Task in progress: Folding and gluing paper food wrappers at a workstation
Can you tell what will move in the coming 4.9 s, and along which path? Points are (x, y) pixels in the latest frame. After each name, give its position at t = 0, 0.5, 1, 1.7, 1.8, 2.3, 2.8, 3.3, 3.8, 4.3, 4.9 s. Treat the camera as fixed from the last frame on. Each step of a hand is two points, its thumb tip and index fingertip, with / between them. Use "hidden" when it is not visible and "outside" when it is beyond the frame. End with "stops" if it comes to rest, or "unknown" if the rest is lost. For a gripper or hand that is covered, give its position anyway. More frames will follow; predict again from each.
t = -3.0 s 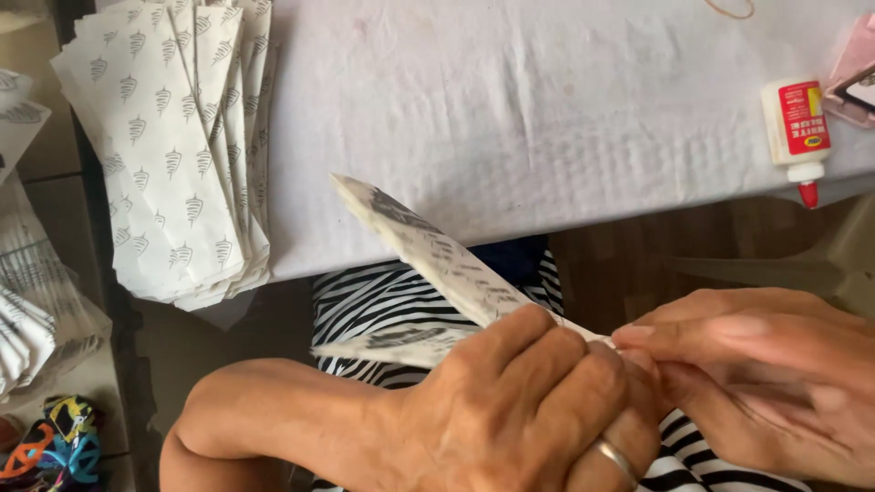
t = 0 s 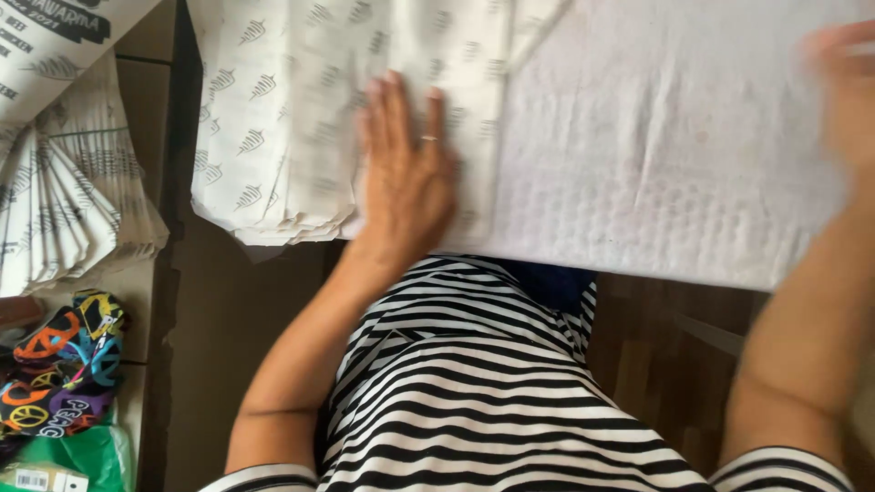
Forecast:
tapered printed paper wrapper: hidden (677, 115) (693, 138) (692, 145) (693, 146) (755, 151) outside stops
tapered printed paper wrapper: hidden (500, 73) (502, 108) (502, 108) (502, 108) (513, 88) (667, 118) (674, 142) (677, 147) (681, 145) (812, 173)
left hand: (443, 145)/(436, 83) (494, 146)/(486, 93) (630, 266)/(622, 252) (630, 248)/(629, 238) (617, 242)/(629, 236) (484, 201)/(544, 147) (631, 217)/(676, 176) (631, 267)/(630, 247) (635, 252)/(627, 249) (619, 254)/(648, 223) (739, 263)/(766, 237)
right hand: (742, 79)/(789, 29) (607, 247)/(624, 210) (630, 267)/(642, 254) (641, 249)/(652, 247) (647, 250)/(652, 246) (710, 255)/(708, 232) (743, 251)/(736, 235) (633, 264)/(646, 246) (641, 252)/(651, 253) (752, 253)/(753, 244) (841, 274)/(839, 255)

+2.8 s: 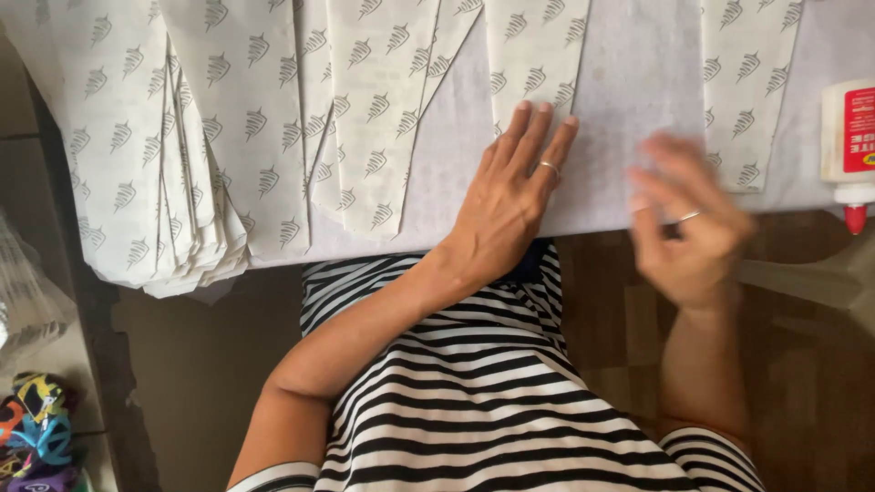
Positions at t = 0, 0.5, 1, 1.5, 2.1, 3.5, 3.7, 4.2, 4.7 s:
tapered printed paper wrapper: (536, 68) (528, 97) (531, 103) (552, 95) (702, 90) (687, 93) stops
tapered printed paper wrapper: (379, 96) (379, 96) (379, 96) (379, 96) (379, 96) (523, 95) (531, 101) (532, 106) (541, 95)
left hand: (539, 178)/(564, 128) (535, 235)/(529, 214) (532, 219)/(524, 217) (532, 221)/(551, 182) (662, 199)/(683, 167) (523, 237)/(517, 224) (522, 234)/(517, 225) (529, 218)/(521, 206) (524, 217)/(546, 181)
right hand: (644, 192)/(633, 176) (533, 231)/(541, 210) (540, 217)/(550, 216) (657, 191)/(654, 181) (764, 189)/(758, 169) (521, 243)/(531, 218) (533, 232)/(537, 226) (535, 215)/(550, 212) (640, 195)/(628, 176)

